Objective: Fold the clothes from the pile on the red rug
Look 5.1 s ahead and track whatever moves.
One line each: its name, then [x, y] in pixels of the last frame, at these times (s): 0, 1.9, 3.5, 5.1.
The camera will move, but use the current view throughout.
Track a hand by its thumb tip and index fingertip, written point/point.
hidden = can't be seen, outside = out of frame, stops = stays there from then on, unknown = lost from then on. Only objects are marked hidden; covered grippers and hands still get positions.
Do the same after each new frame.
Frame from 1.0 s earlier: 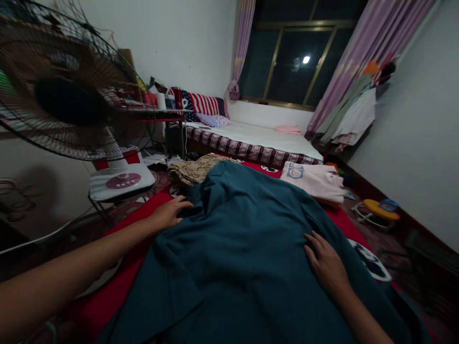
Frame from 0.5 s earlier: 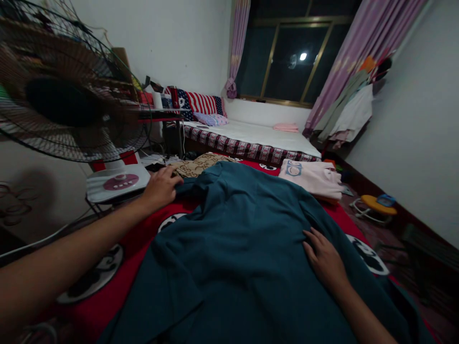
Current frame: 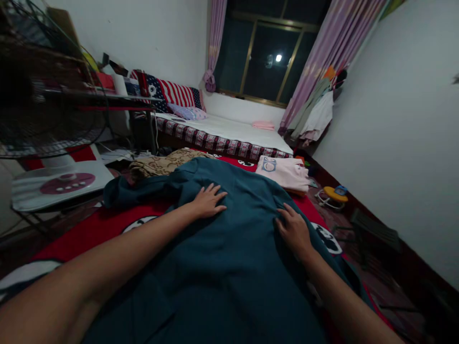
dark teal long-sleeved coat: [229, 244] [217, 255] [232, 229] hidden
right hand: [279, 219]/[277, 211] [280, 270]/[282, 254] [247, 200]/[251, 193] [223, 214]/[215, 211]

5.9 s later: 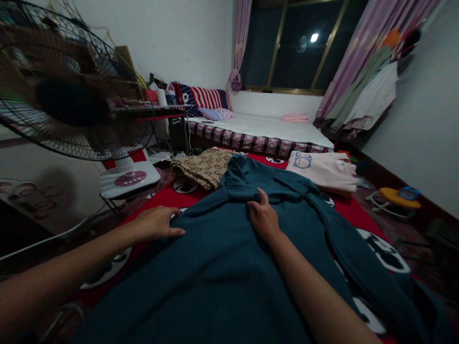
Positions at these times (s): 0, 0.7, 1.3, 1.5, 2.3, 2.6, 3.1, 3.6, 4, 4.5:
dark teal long-sleeved coat: [247, 244] [263, 251] [272, 240] [271, 236] [277, 240] [276, 230] [271, 225] [270, 225] [276, 231] [275, 229]
left hand: [183, 232]/[180, 216] [241, 275]/[246, 259] [265, 213]/[265, 197] [258, 206]/[251, 193] [265, 215]/[263, 203] [265, 215]/[263, 203] [266, 215]/[263, 203] [250, 198]/[247, 183] [252, 206]/[256, 197] [253, 208]/[254, 194]
right hand: [252, 209]/[247, 205] [273, 180]/[275, 173] [279, 200]/[275, 197] [294, 201]/[293, 190] [323, 206]/[318, 205] [272, 172]/[271, 167] [264, 158]/[263, 161] [283, 160]/[276, 162] [293, 165]/[283, 173] unknown

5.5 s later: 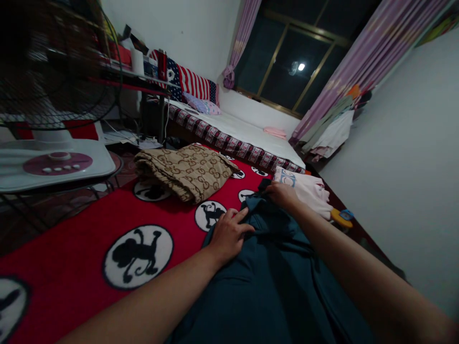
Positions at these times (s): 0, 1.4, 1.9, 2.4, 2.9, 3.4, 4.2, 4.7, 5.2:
dark teal long-sleeved coat: [265, 269] [256, 256] [255, 254] [251, 256] [252, 253] [250, 253] [255, 301] [266, 330] [269, 335]
left hand: [243, 234]/[255, 231] [222, 200]/[221, 191] [235, 213]/[235, 213] [234, 209]/[234, 209] [218, 202]/[225, 188] [236, 223]/[231, 202] [226, 239]/[228, 220] [183, 291]/[225, 268] [182, 292]/[232, 320]
right hand: [271, 193]/[265, 191] [272, 186]/[276, 179] [258, 169]/[257, 170] [257, 170]/[256, 170] [246, 191]/[245, 176] [236, 191]/[232, 182] [263, 332]/[249, 301] outside outside

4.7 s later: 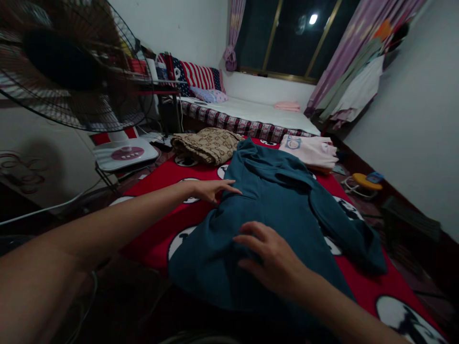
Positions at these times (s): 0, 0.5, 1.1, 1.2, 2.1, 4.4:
dark teal long-sleeved coat: [265, 210] [266, 210] [288, 207] [289, 207] [269, 211] [263, 212]
left hand: [217, 204]/[240, 193] [216, 201]/[246, 211] [257, 172]/[271, 172] [257, 166]/[270, 163] [226, 217]/[222, 198] [251, 179]/[254, 180]
right hand: [244, 261]/[234, 240] [226, 296]/[223, 290] [332, 256]/[318, 259] [349, 240]/[334, 243] [245, 255]/[229, 255] [335, 156]/[335, 154]

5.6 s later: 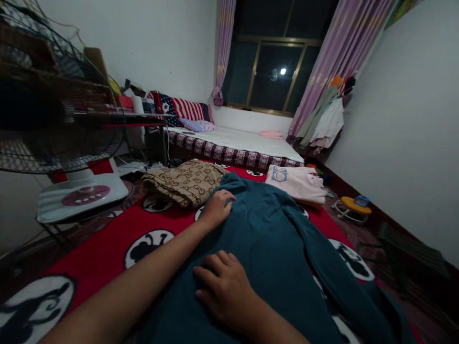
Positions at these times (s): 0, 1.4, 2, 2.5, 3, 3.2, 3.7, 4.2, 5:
dark teal long-sleeved coat: [255, 248] [249, 248] [251, 256] [249, 262] [248, 273] [243, 283] [247, 276] [246, 280] [249, 272]
left hand: [230, 203]/[237, 201] [236, 212]/[231, 197] [235, 223]/[230, 206] [234, 224]/[230, 208] [227, 213]/[225, 194] [228, 218]/[227, 197] [228, 224]/[234, 206] [227, 224]/[232, 212] [227, 210]/[235, 208]
right hand: [196, 297]/[193, 274] [190, 319]/[183, 284] [226, 295]/[215, 284] [354, 309]/[364, 296] [333, 186]/[327, 179] [268, 223]/[266, 194] [322, 336]/[322, 306] outside [328, 337]/[308, 306]

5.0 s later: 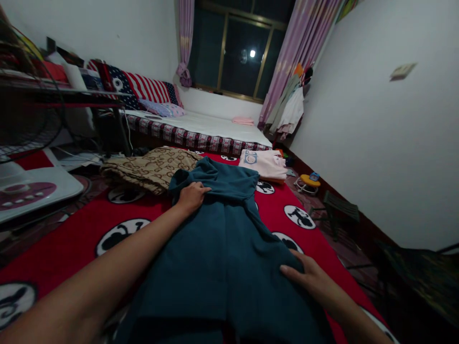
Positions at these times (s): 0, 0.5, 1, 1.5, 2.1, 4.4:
dark teal long-sleeved coat: [226, 239] [209, 235] [205, 234] [208, 229] [207, 225] [207, 257]
left hand: [204, 193]/[211, 190] [187, 166]/[193, 166] [206, 194]/[213, 192] [235, 220]/[235, 204] [236, 221]/[235, 193] [249, 261]/[243, 235]
right hand: [281, 264]/[271, 251] [246, 278]/[239, 243] [221, 310]/[199, 277] [240, 193]/[238, 192] [233, 168]/[232, 167] outside

